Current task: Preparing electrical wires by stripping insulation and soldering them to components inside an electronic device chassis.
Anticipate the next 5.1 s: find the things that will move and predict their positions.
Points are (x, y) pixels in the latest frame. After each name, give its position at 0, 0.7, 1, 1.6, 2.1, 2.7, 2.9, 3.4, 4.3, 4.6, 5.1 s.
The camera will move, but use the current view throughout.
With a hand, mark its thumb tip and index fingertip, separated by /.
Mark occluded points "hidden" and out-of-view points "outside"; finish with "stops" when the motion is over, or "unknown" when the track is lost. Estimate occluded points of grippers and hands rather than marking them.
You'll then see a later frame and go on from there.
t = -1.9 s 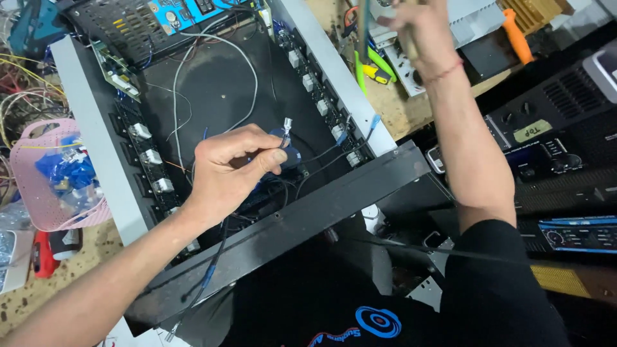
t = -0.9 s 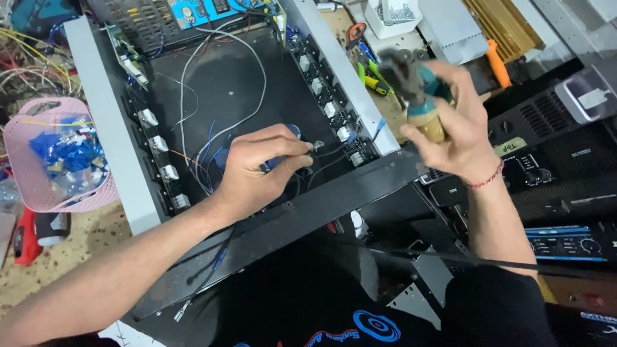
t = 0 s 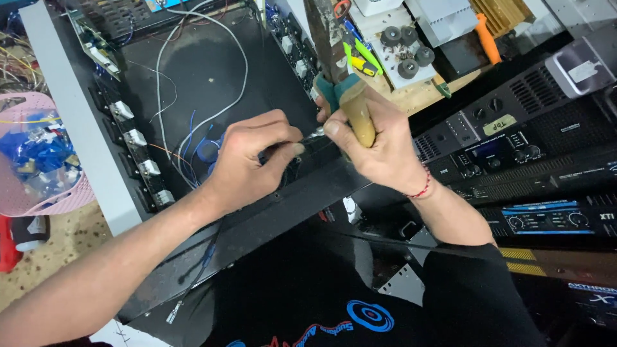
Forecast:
pliers with teal and yellow handles: (339, 92) (380, 141) (376, 146) (378, 146) (344, 115) (337, 121) (337, 121) (338, 122) (339, 126) stops
black wire with spade terminal and blue sleeve: (305, 139) (300, 142) (300, 146) (298, 147) (277, 114) (275, 118) (275, 119) (277, 121) (279, 125) (277, 123) (274, 122)
left hand: (299, 139)/(297, 151) (293, 143)/(298, 149) (292, 145)/(294, 154) (287, 141)/(274, 162) (276, 125)/(281, 128) (275, 129)/(277, 123) (276, 130)/(278, 122) (279, 132)/(281, 125) (282, 131)/(284, 127) (278, 129)/(280, 127) (277, 130)/(278, 130)
right hand: (327, 123)/(335, 131) (410, 172)/(409, 152) (424, 162)/(395, 151) (431, 171)/(407, 139) (363, 148)/(372, 125) (363, 153)/(357, 129) (364, 153)/(365, 132) (359, 147)/(357, 129) (362, 131)/(366, 130) (353, 135)/(354, 129) (356, 138)/(354, 129)

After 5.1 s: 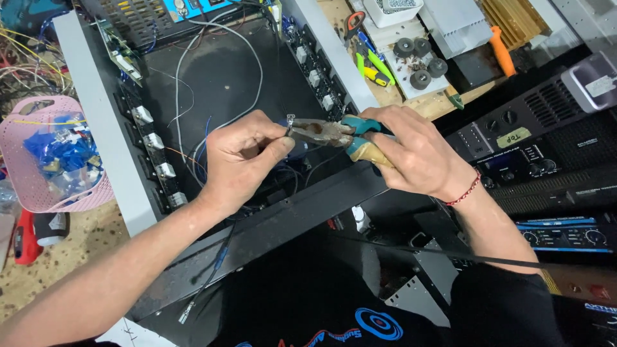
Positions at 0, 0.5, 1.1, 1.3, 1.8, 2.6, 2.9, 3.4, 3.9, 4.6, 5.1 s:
pliers with teal and yellow handles: (348, 136) (349, 139) (352, 140) (353, 139) (358, 141) (358, 145) (363, 148) (367, 151) (363, 148) (353, 149) (355, 148)
black wire with spade terminal and blue sleeve: (288, 131) (290, 135) (294, 137) (296, 138) (297, 138) (297, 142) (301, 147) (305, 152) (303, 151) (295, 141) (294, 142)
left hand: (290, 138)/(291, 139) (290, 142)/(291, 147) (293, 143)/(299, 151) (292, 141)/(303, 147) (294, 141)/(304, 143) (292, 144)/(301, 152) (293, 147)/(302, 158) (300, 153)/(301, 163) (299, 151)/(301, 160) (289, 142)/(294, 154) (288, 143)/(292, 156)
right hand: (368, 148)/(365, 139) (374, 144)/(375, 145) (380, 143)/(384, 143) (380, 144)/(382, 144) (386, 147)/(386, 142) (393, 153)/(395, 150) (394, 152)/(400, 151) (411, 149)/(415, 154) (404, 145)/(409, 147) (382, 160)/(378, 148) (378, 158)/(387, 153)

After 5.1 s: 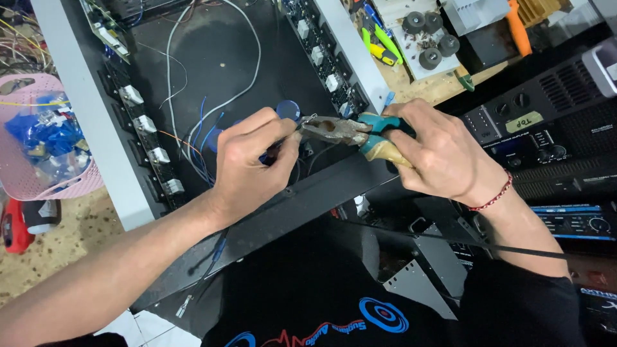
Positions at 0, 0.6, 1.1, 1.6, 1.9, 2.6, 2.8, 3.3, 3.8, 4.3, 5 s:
pliers with teal and yellow handles: (362, 133) (365, 130) (367, 131) (366, 132) (365, 128) (363, 128) (363, 129) (364, 131) (402, 96) (467, 90) (481, 111)
black wire with spade terminal and blue sleeve: (298, 127) (301, 128) (304, 129) (303, 131) (301, 128) (302, 137) (304, 141) (305, 142) (299, 122) (315, 107) hidden
black wire with spade terminal and blue sleeve: (350, 114) (350, 114) (350, 114) (350, 114) (350, 114) (350, 114) (350, 114) (350, 114) (350, 114) (350, 114) (325, 131)
left hand: (292, 128)/(296, 142) (299, 132)/(303, 135) (299, 134)/(306, 136) (298, 132)/(307, 142) (297, 130)/(307, 135) (295, 138)/(303, 147) (300, 141)/(303, 154) (301, 139)/(306, 159) (298, 131)/(308, 131) (293, 122)/(298, 96) (347, 110)/(344, 124)
right hand: (387, 144)/(397, 139) (397, 135)/(410, 133) (393, 140)/(397, 129) (394, 137)/(403, 137) (394, 134)/(396, 131) (398, 123)/(391, 114) (394, 130)/(395, 116) (396, 128)/(404, 123) (414, 119)/(429, 98) (475, 109)/(482, 116) (470, 129)/(472, 127)

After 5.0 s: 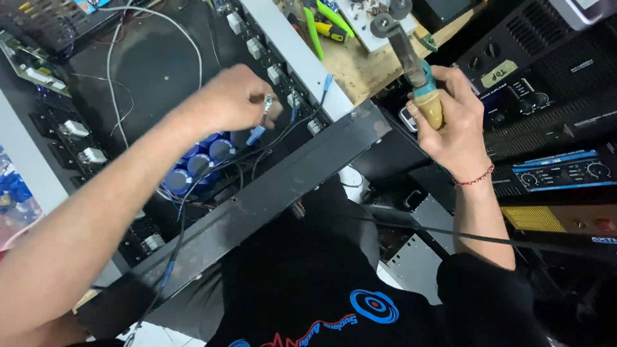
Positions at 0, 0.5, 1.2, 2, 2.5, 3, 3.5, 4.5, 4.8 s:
pliers with teal and yellow handles: (419, 79) (389, 95) (273, 128) (159, 159) (130, 192) (130, 193) (141, 194) (134, 191) (141, 190)
black wire with spade terminal and blue sleeve: (256, 133) (255, 101) (140, 172) outside outside outside (2, 246) outside outside
left hand: (277, 106)/(280, 121) (247, 103)/(264, 96) (141, 186)/(180, 183) outside/(8, 247) outside outside/(22, 252) (6, 254)/(55, 248) outside/(24, 236) outside/(22, 234)
right hand: (411, 101)/(414, 98) (389, 109)/(403, 113) (301, 133)/(293, 122) (193, 167)/(200, 161) (171, 201)/(160, 189) (162, 205)/(150, 186) (164, 200)/(152, 194) (163, 196)/(146, 197) (172, 198)/(162, 195)

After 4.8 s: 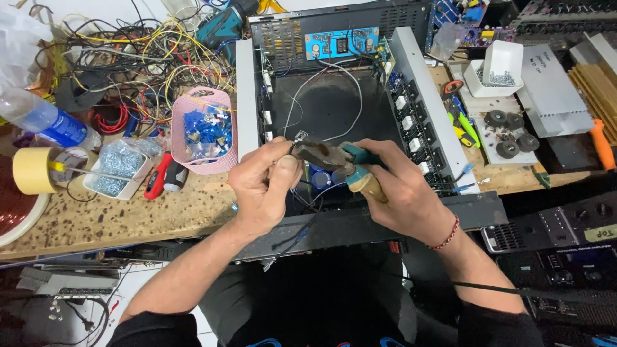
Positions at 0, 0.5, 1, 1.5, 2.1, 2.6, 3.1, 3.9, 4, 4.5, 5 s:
black wire with spade terminal and blue sleeve: (292, 148) (292, 150) (292, 149) (296, 154) (307, 150) (304, 156) (304, 154) (300, 153) stops
left hand: (289, 156)/(305, 149) (291, 157)/(304, 151) (290, 158)/(308, 157) (295, 159)/(305, 161) (303, 153)/(316, 150) (300, 157)/(310, 153) (298, 155)/(309, 154) (293, 155)/(305, 154) (294, 156)/(306, 156) (289, 159)/(302, 154) (294, 158)/(304, 157)
right hand: (360, 177)/(358, 172) (364, 173)/(361, 172) (361, 165)/(360, 170) (362, 169)/(357, 169) (371, 167)/(367, 166) (351, 184)/(347, 174) (353, 186)/(354, 179) (359, 179)/(356, 180) (359, 180)/(356, 179) (351, 180)/(351, 175) (357, 183)/(357, 181)

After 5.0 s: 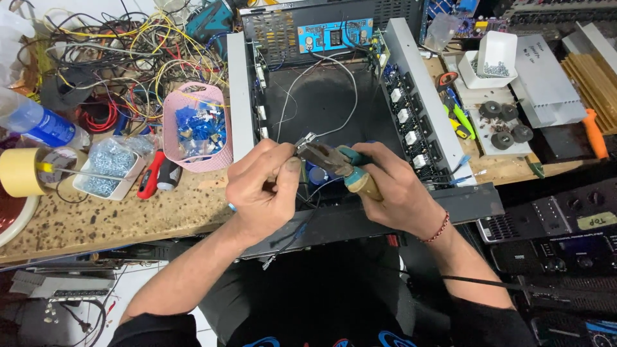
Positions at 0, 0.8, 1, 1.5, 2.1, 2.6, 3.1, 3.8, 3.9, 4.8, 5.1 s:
pliers with teal and yellow handles: (345, 166) (360, 157) (363, 158) (364, 161) (370, 140) (426, 142) (412, 156) (378, 160) (375, 162) (350, 162) (350, 163)
black wire with spade terminal and blue sleeve: (296, 150) (306, 156) (307, 156) (315, 158) (313, 133) (261, 169) (377, 282) (413, 259) stops
black wire with spade terminal and blue sleeve: (299, 231) (299, 231) (299, 231) (299, 231) (299, 231) (299, 231) (299, 231) (300, 183) (305, 172) (302, 162) (303, 163)
left hand: (292, 154)/(302, 152) (294, 159)/(310, 163) (296, 159)/(308, 169) (304, 162)/(312, 176) (299, 140)/(309, 151) (257, 181)/(280, 172) (253, 235)/(270, 225) (300, 183)/(299, 180) (304, 176)/(308, 169) (297, 162)/(305, 153) (299, 165)/(305, 156)
right hand: (355, 177)/(355, 176) (372, 154)/(369, 153) (379, 150)/(374, 151) (376, 159)/(375, 154) (385, 146)/(389, 147) (420, 146)/(433, 151) (419, 159)/(422, 163) (396, 165)/(387, 156) (386, 169)/(382, 160) (355, 170)/(360, 162) (359, 172)/(362, 164)

